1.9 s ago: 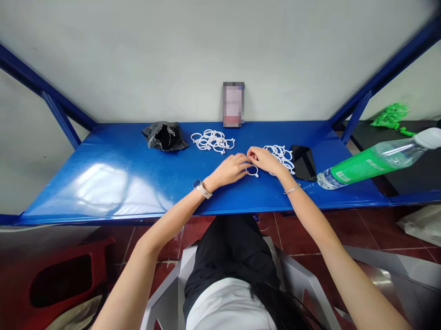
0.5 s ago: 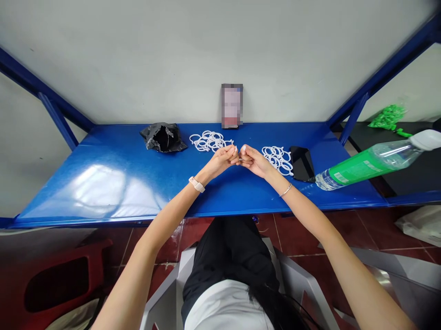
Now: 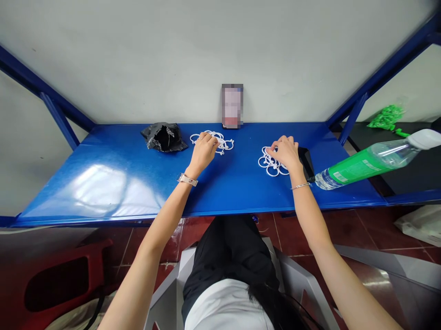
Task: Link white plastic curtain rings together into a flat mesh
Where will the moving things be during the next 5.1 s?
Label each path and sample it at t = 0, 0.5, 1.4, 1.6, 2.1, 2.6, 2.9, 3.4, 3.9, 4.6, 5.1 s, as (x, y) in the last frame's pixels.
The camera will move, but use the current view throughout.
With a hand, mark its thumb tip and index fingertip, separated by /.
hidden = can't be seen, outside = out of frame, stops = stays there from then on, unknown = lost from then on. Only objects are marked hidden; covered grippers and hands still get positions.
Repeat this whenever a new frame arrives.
white plastic curtain ring: (267, 151) (257, 155) (239, 161) (241, 163) (241, 160) (241, 159) (229, 148) (213, 141) hidden hidden hidden
white plastic curtain ring: hidden hidden hidden hidden hidden hidden hidden (257, 157) (239, 158) stops
left hand: (219, 143)/(218, 148) (224, 147)/(228, 141) (244, 154)/(239, 166) (246, 156)/(240, 168) (245, 150)/(235, 163) (241, 146)/(231, 160) (230, 140)/(227, 154) (213, 143)/(218, 143) (242, 156)/(239, 157) (241, 151)/(229, 164) (235, 142)/(222, 157)
right hand: (267, 148)/(271, 153) (251, 150)/(254, 157) (237, 152)/(239, 158) (237, 151)/(241, 160) (238, 146)/(245, 157) (243, 142)/(251, 157) (248, 144)/(243, 146) (256, 162)/(256, 163) (238, 161)/(238, 162) (238, 155)/(241, 165) (242, 150)/(241, 158)

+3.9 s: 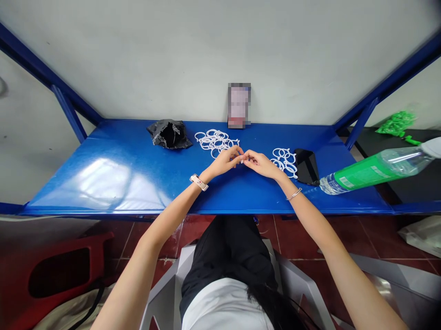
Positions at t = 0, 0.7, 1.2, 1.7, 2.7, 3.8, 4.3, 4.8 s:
white plastic curtain ring: (243, 159) (241, 159) (241, 158) (218, 142) hidden hidden hidden hidden
white plastic curtain ring: hidden hidden hidden (273, 162) (253, 157) (240, 159) (241, 158) (223, 147)
left hand: (247, 157)/(244, 157) (247, 152)/(234, 164) (241, 142)/(226, 156) (221, 145)/(223, 145) (250, 169)/(252, 165) (244, 152)/(232, 163) (242, 150)/(229, 161) (225, 150)/(227, 150)
right hand: (242, 161)/(242, 162) (244, 155)/(245, 165) (247, 150)/(246, 158) (270, 163)/(267, 161) (251, 154)/(251, 153) (242, 151)/(246, 161) (251, 149)/(252, 159) (278, 145)/(280, 141)

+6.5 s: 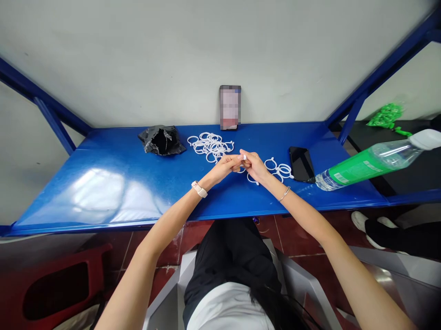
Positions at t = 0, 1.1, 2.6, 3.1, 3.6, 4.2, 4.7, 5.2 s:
white plastic curtain ring: (241, 165) (235, 162) (221, 153) hidden hidden hidden hidden hidden
white plastic curtain ring: (253, 177) (253, 177) (253, 177) (244, 170) (238, 170) (237, 168) (238, 167) (233, 158)
left hand: (245, 154)/(233, 167) (239, 155)/(235, 163) (225, 149)/(223, 155) (230, 155)/(234, 154) (244, 167)/(238, 176) (241, 164)/(232, 174) (241, 163)/(231, 175) (238, 154)/(230, 167)
right hand: (239, 144)/(252, 161) (234, 158)/(239, 159) (257, 173)/(250, 171) (245, 174)/(248, 177) (240, 169)/(239, 174) (244, 166)/(242, 171) (245, 166)/(245, 172) (243, 156)/(240, 161)

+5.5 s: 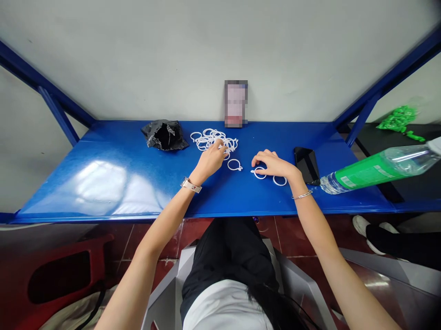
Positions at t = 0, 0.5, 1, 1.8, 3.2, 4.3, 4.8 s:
white plastic curtain ring: (260, 172) (239, 162) (244, 162) (217, 148) hidden hidden hidden
white plastic curtain ring: hidden (274, 164) (274, 164) (273, 165) (242, 169) (242, 162) (236, 157)
left hand: (226, 153)/(227, 150) (246, 157)/(238, 168) (245, 162)/(238, 170) (217, 148)/(217, 151) (250, 164)/(242, 172) (246, 157)/(237, 167) (241, 154)/(236, 163)
right hand: (255, 170)/(255, 169) (237, 160)/(240, 158) (246, 157)/(249, 165) (278, 161)/(284, 162) (243, 161)/(244, 167) (248, 158)/(251, 167) (246, 157)/(244, 161)

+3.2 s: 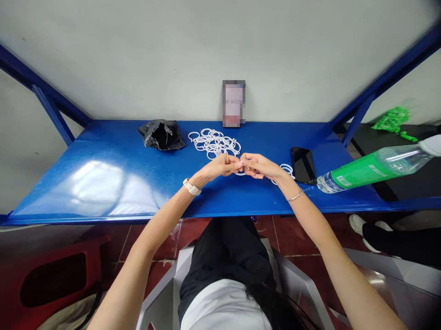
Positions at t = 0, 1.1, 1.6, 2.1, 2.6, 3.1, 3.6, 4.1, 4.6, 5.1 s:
white plastic curtain ring: (240, 169) (240, 162) (234, 157) (216, 148) hidden hidden hidden hidden hidden hidden
white plastic curtain ring: hidden hidden hidden hidden (263, 164) (266, 158) (251, 164) (239, 164) stops
left hand: (247, 164)/(240, 172) (244, 157)/(235, 167) (239, 154)/(234, 163) (216, 148)/(215, 151) (215, 148)/(214, 150) (219, 152)/(219, 150) (236, 168)/(234, 166) (242, 162)/(237, 164) (242, 161)/(232, 168) (240, 163)/(234, 169)

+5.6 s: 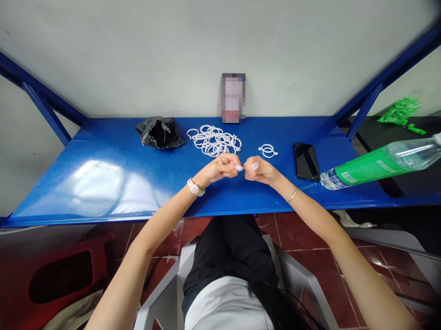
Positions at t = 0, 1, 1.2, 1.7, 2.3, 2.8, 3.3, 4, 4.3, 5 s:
white plastic curtain ring: (240, 168) (220, 145) hidden hidden hidden hidden hidden hidden hidden hidden
white plastic curtain ring: (265, 150) (262, 148) (262, 144) (240, 158) (241, 161) (242, 165) (237, 150) (219, 142) hidden hidden
white plastic curtain ring: (269, 150) (269, 150) (269, 150) (269, 150) (269, 150) (269, 150) (265, 151) (262, 151) (245, 158) (240, 162)
left hand: (240, 167)/(233, 170) (222, 147)/(225, 144) (225, 147)/(230, 145) (243, 156)/(238, 162) (243, 159)/(232, 170) (241, 162)/(228, 173) (240, 148)/(232, 162) (222, 146)/(222, 144) (236, 152)/(236, 153) (245, 155)/(238, 166)
right hand: (254, 167)/(252, 172) (261, 150)/(263, 153) (260, 143)/(262, 148) (240, 156)/(239, 163) (243, 158)/(243, 167) (246, 163)/(247, 170) (248, 147)/(244, 149) (266, 151)/(268, 152) (247, 154)/(249, 156) (241, 157)/(241, 164)

